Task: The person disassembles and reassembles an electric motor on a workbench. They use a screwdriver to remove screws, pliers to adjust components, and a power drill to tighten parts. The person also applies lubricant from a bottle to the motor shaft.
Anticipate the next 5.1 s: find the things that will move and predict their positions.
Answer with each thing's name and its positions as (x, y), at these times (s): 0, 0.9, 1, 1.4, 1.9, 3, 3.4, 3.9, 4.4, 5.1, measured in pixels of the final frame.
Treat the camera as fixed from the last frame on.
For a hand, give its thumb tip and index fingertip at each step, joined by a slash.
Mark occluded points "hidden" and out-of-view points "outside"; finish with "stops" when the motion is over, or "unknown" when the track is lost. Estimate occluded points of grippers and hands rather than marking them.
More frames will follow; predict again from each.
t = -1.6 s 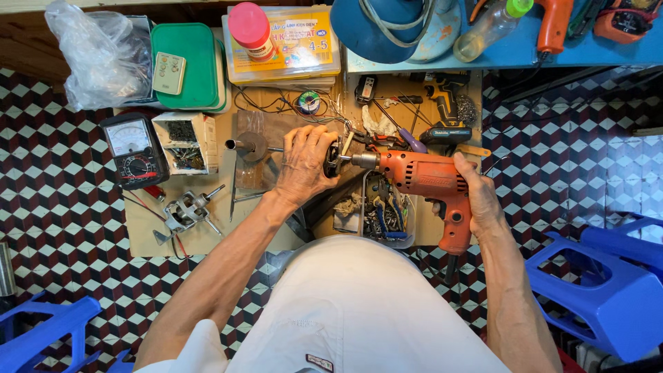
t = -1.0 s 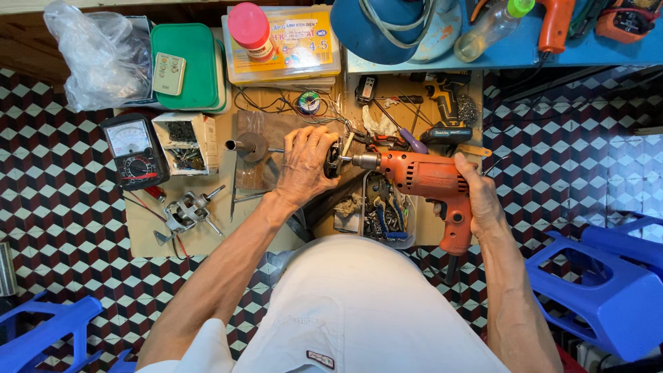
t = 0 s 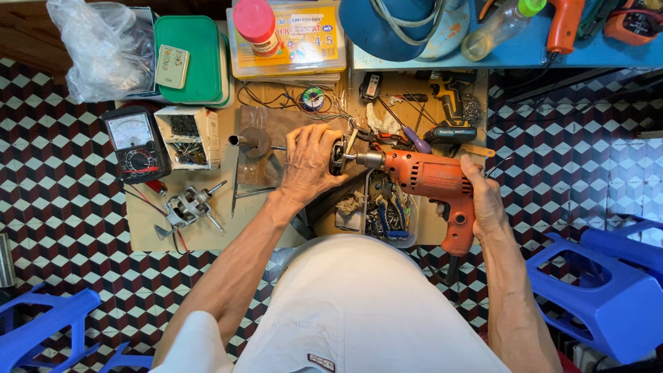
orange corded power drill: (432, 178) (430, 177) (429, 177) (430, 177) (432, 175) (425, 172) (428, 168) (421, 163) stops
left hand: (345, 179)/(338, 134) (345, 178)/(337, 134) (346, 178)/(337, 133) (342, 177)/(338, 135) (342, 177)/(339, 135) (343, 179)/(331, 134) (339, 175)/(336, 134) (335, 177)/(329, 131) stops
right hand: (465, 160)/(442, 171) (465, 160)/(442, 171) (465, 161)/(442, 171) (465, 157)/(443, 169) (466, 157)/(444, 167) (456, 152)/(431, 162) (460, 145)/(436, 157) (455, 140)/(433, 151) stops

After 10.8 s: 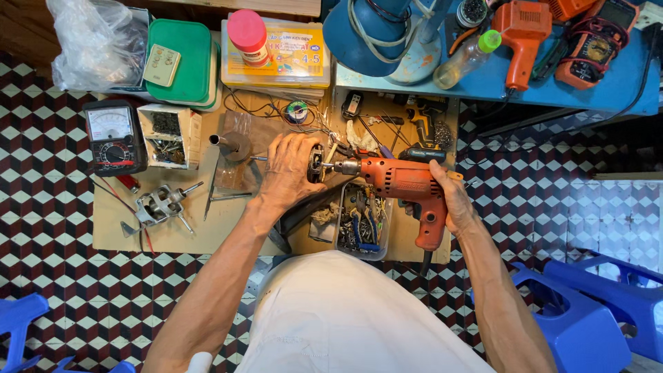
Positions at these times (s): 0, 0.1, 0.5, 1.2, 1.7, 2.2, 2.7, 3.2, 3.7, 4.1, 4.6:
purple-handled screwdriver: (379, 145) (379, 145) (379, 145) (379, 145) (379, 145) (385, 146) (377, 153) (435, 136) (358, 177) stops
right hand: (436, 163)/(416, 171) (436, 164)/(416, 173) (436, 171)/(418, 179) (439, 171)/(423, 178) (456, 169)/(429, 170) (384, 154)/(390, 152) (380, 160)/(383, 154) (438, 153)/(434, 140) (373, 193)/(363, 172) stops

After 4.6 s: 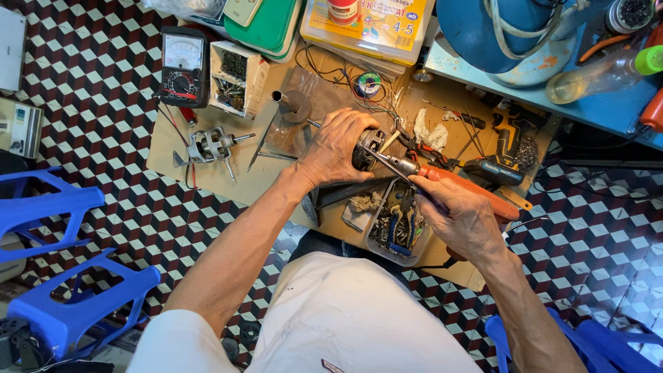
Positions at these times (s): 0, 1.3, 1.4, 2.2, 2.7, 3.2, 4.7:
orange corded power drill: hidden (461, 193) (460, 196) (435, 205) (445, 220) (468, 217) (471, 208)
round electric motor with shaft: hidden (360, 147) (359, 148) (363, 149) (368, 147) (393, 145) (395, 145)
purple-handled screwdriver: (408, 180) (408, 175) (406, 174) (428, 196) (489, 199) (460, 163) (447, 162)
right hand: (419, 202)/(414, 178) (412, 195)/(409, 172) (414, 192)/(408, 170) (425, 210)/(436, 200) (484, 212)/(485, 197) (461, 177)/(453, 171) (447, 175)/(440, 169)

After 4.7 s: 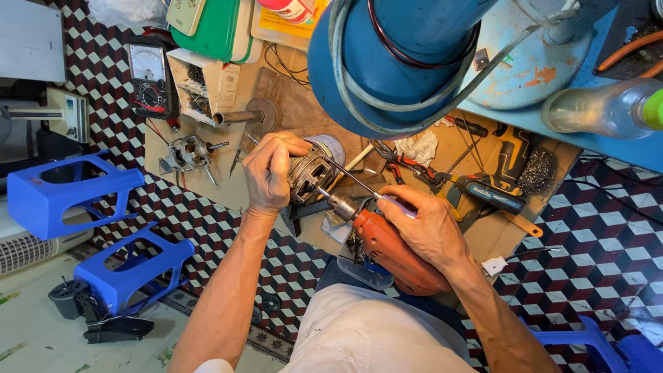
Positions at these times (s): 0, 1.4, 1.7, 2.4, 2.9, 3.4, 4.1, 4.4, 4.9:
round electric motor with shaft: (308, 176) (305, 184) (287, 181) (285, 173) (290, 172) (289, 173) (294, 168) (294, 166) (292, 171)
purple-handled screwdriver: (375, 194) (376, 192) (402, 188) (325, 245) (316, 249) (325, 243) (326, 243) (325, 238) (325, 233)
left hand: (281, 144)/(300, 151) (287, 149)/(300, 152) (277, 141)/(282, 150) (273, 128)/(281, 132) (278, 126)/(285, 129) (274, 127)/(284, 131) (277, 123)/(285, 126) (278, 121)/(288, 124) (276, 125)/(285, 132)
right hand: (382, 205)/(383, 193) (382, 199)/(384, 195) (402, 223)/(411, 193) (325, 261)/(335, 240) (317, 266)/(322, 245) (326, 261)/(331, 240) (328, 260)/(332, 240) (329, 257)/(331, 239) (341, 250)/(323, 232)

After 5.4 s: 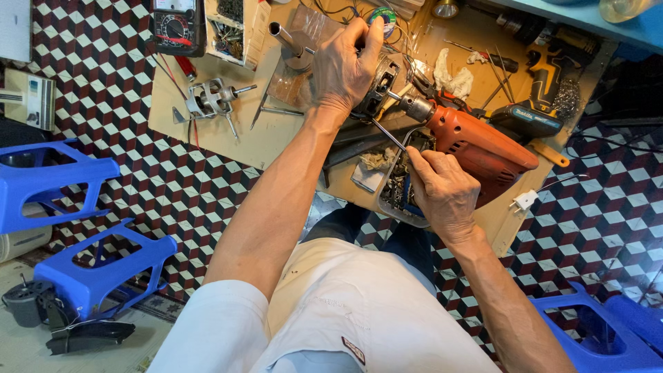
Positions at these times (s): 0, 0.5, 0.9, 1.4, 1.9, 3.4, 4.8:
purple-handled screwdriver: (405, 150) (405, 150) (405, 150) (401, 154) (400, 158) (408, 157) (487, 105)
left hand: (378, 23)/(367, 47) (378, 25)/(368, 48) (378, 23)/(369, 45) (376, 23)/(369, 47) (378, 23)/(371, 43) (378, 18)/(382, 44) (381, 26)/(370, 48)
right hand: (411, 165)/(409, 146) (413, 165)/(408, 147) (419, 167)/(406, 146) (401, 168)/(402, 150) (404, 175)/(405, 161) (410, 158)/(409, 161) (521, 154)/(483, 156)

